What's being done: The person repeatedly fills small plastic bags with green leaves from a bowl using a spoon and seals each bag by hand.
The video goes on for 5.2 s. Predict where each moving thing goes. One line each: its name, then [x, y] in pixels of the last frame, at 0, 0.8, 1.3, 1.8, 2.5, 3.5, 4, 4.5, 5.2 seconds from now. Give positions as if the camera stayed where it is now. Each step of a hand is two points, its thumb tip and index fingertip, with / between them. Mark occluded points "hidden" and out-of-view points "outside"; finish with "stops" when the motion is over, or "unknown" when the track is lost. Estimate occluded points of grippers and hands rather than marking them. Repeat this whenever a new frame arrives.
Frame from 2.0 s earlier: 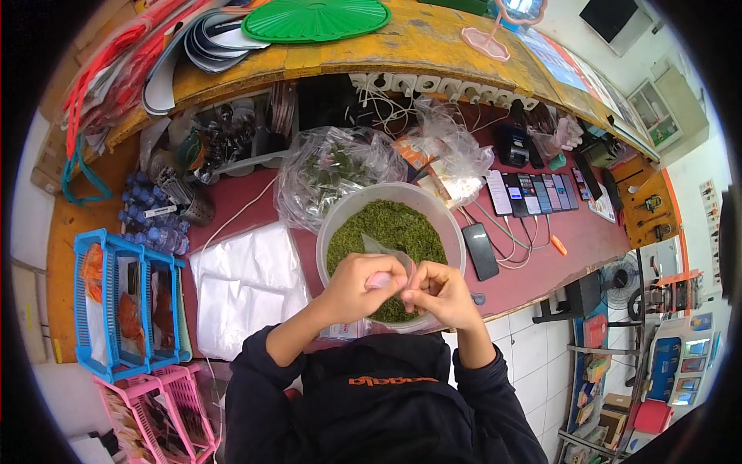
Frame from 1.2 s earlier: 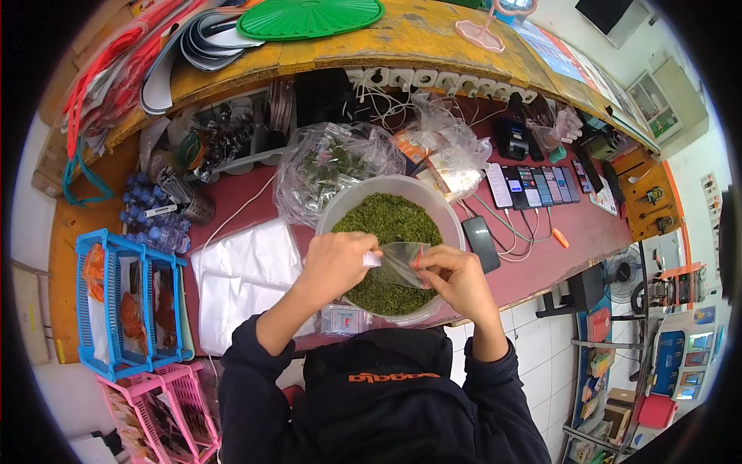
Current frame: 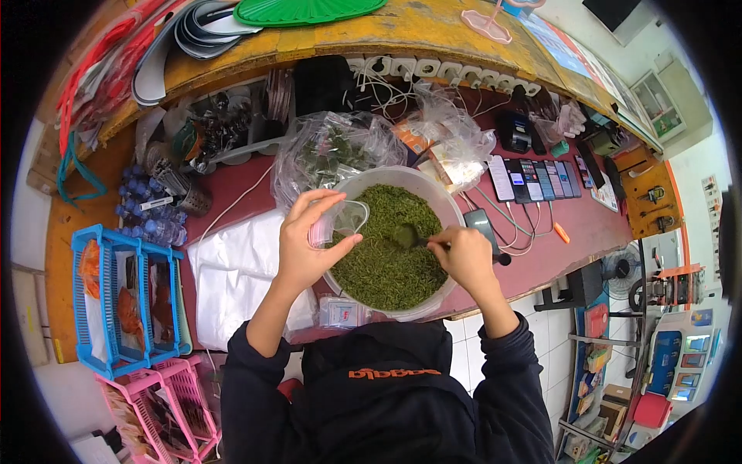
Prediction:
black long-handled spoon: [446, 246] [460, 231] [466, 232] [448, 240] [422, 251] hidden hidden [422, 251] [434, 264]
bundle of empty zip bags: [319, 232] [357, 234] [358, 230] [341, 227] [318, 208] [378, 259] [366, 251] [367, 245] [330, 228]
small clear zip bag: [347, 219] [379, 226] [378, 217] [380, 243] [369, 218] hidden hidden hidden hidden
small clear zip bag: hidden hidden hidden hidden hidden [401, 235] [400, 255] [393, 235] [356, 220]
left hand: [354, 238]/[342, 195] [382, 246]/[373, 206] [382, 237]/[368, 199] [370, 227]/[374, 221] [344, 193]/[345, 191] [405, 253]/[397, 254] [388, 262]/[375, 252] [387, 246]/[389, 221] [366, 239]/[351, 198]
right hand: [428, 251]/[430, 248] [440, 232]/[442, 225] [457, 231]/[462, 223] [404, 244]/[406, 239] [428, 241]/[432, 242] [403, 261]/[413, 267] [416, 263]/[433, 266] [420, 242]/[424, 232] [413, 266]/[418, 261]

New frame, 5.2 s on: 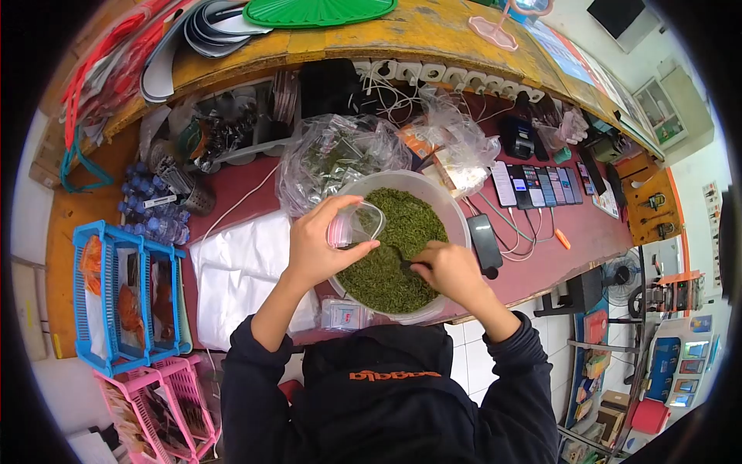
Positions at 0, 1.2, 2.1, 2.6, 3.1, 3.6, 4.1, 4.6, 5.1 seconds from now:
black long-handled spoon: [438, 268] hidden [442, 261] [442, 261] [442, 261] [442, 261] [442, 261] [429, 249] [448, 254]
bundle of empty zip bags: [337, 231] [348, 232] [295, 157] [379, 239] [363, 235] [382, 274] [395, 265] [333, 241] [332, 232]
small clear zip bag: [363, 223] [387, 246] [340, 151] hidden hidden hidden hidden hidden hidden
small clear zip bag: hidden hidden hidden [377, 268] [400, 247] [408, 254] [414, 257] [363, 230] [359, 219]
left hand: [372, 242]/[359, 201] [374, 231]/[374, 209] [318, 140]/[317, 134] [397, 229]/[413, 221] [383, 229]/[393, 223] [402, 271]/[390, 268] [416, 269]/[412, 245] [367, 254]/[357, 205] [367, 241]/[354, 196]
right hand: [417, 270]/[422, 265] [406, 242]/[404, 238] [435, 239]/[436, 239] [413, 232]/[415, 231] [432, 228]/[432, 224] [412, 257]/[423, 267] [416, 274]/[413, 251] [430, 252]/[423, 246] [442, 258]/[445, 255]

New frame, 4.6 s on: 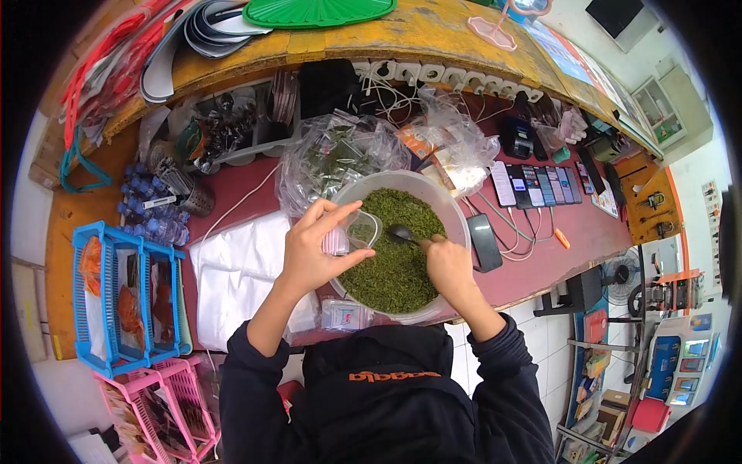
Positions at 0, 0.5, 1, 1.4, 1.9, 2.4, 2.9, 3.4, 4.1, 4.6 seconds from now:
black long-handled spoon: [429, 248] [448, 254] [463, 231] [448, 241] [433, 251] [420, 260] hidden hidden hidden [425, 259]
bundle of empty zip bags: [334, 241] [332, 232] [376, 233] [376, 246] [348, 244] [290, 167] [381, 237] [389, 264] [394, 259] [314, 232]
small clear zip bag: [363, 230] [359, 219] [394, 224] [385, 227] [393, 252] [332, 158] hidden hidden hidden hidden
small clear zip bag: hidden hidden hidden hidden hidden hidden [385, 264] [409, 265] [417, 253] [341, 217]
left hand: [367, 253]/[358, 205] [367, 241]/[355, 196] [402, 247]/[389, 206] [393, 247]/[376, 206] [378, 237]/[382, 237] [310, 148]/[312, 136] [396, 229]/[416, 221] [411, 265]/[401, 260] [412, 268]/[415, 232] [349, 236]/[336, 190]
right hand: [430, 252]/[423, 246] [442, 258]/[445, 255] [463, 238]/[467, 229] [396, 238]/[398, 229] [411, 247]/[413, 244] [440, 236]/[441, 234] [413, 232]/[414, 226] [407, 262]/[416, 272] [416, 263]/[417, 239] [420, 256]/[420, 257]

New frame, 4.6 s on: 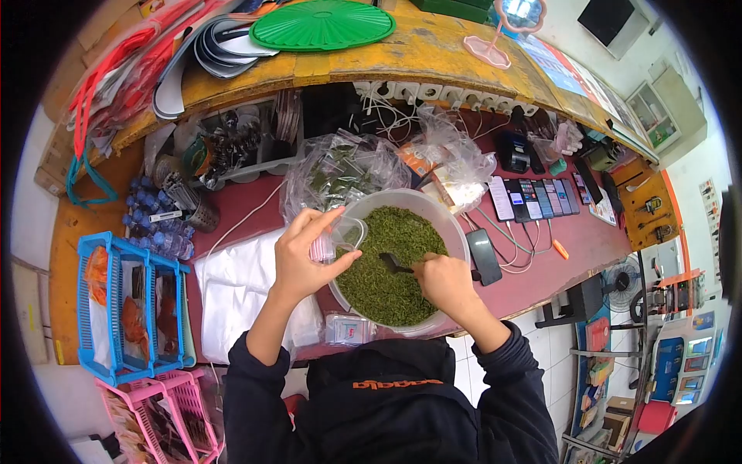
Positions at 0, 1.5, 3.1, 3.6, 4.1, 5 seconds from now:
bundle of empty zip bags: [321, 248] [358, 253] hidden hidden hidden hidden
small clear zip bag: [347, 234] [388, 258] hidden hidden hidden hidden
small clear zip bag: hidden hidden hidden hidden [480, 375] [451, 366]
left hand: [354, 252]/[342, 209] [388, 260]/[379, 222] [370, 162]/[364, 145] [497, 344]/[499, 333] [497, 369]/[495, 359] [445, 363]/[439, 359]
right hand: [422, 271]/[422, 271] [408, 262]/[408, 253] [511, 319]/[514, 315] [494, 346]/[503, 343] [489, 374]/[494, 372] [447, 396]/[448, 398]

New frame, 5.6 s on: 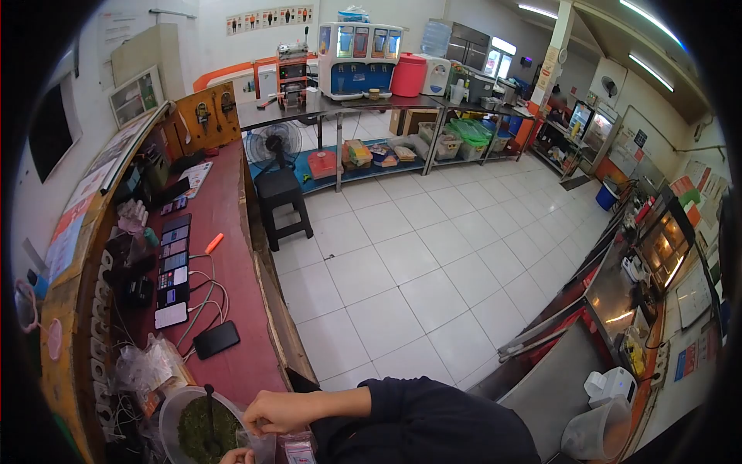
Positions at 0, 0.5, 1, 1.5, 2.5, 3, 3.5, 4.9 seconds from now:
black long-handled spoon: [211, 418] [211, 418] [211, 426] [205, 422] [218, 425] [202, 421] [178, 434] [193, 453]
small clear zip bag: [255, 443] [240, 444] hidden hidden outside outside [185, 461] outside
left hand: [246, 448]/[239, 445] [255, 440]/[224, 427] outside outside outside outside [193, 454]/[171, 455] outside
right hand: [265, 432]/[259, 429] [255, 439]/[237, 432] [215, 425]/[214, 420] [210, 423]/[212, 417] [218, 431]/[218, 426] [201, 420]/[201, 416] [183, 425]/[174, 429] [183, 438]/[183, 436]

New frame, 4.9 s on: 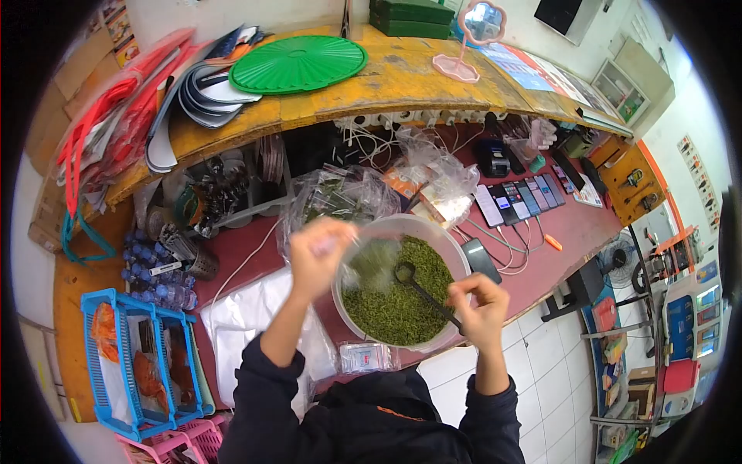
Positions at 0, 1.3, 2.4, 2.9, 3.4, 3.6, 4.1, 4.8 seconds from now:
black long-handled spoon: [429, 298] hidden [434, 309] [456, 299] [464, 281] [475, 294] [456, 296] [429, 299]
bundle of empty zip bags: [322, 245] [393, 308] [347, 270] [352, 266] [388, 275] [380, 274] [372, 277] [381, 298]
small clear zip bag: hidden [423, 291] [371, 265] [375, 258] [404, 270] [395, 263] [410, 300] [407, 316]
left hand: [351, 236]/[352, 231] [418, 309]/[405, 302] [375, 282]/[367, 244] [380, 277]/[370, 237] [413, 290]/[405, 253] [401, 280]/[387, 245] [400, 281]/[403, 276] [405, 296]/[407, 293]
right hand: [451, 290]/[452, 290] [441, 297]/[449, 304] [435, 312]/[431, 308] [457, 301]/[461, 299] [474, 288]/[479, 286] [482, 296]/[486, 288] [430, 288]/[433, 283] [414, 299]/[418, 297]

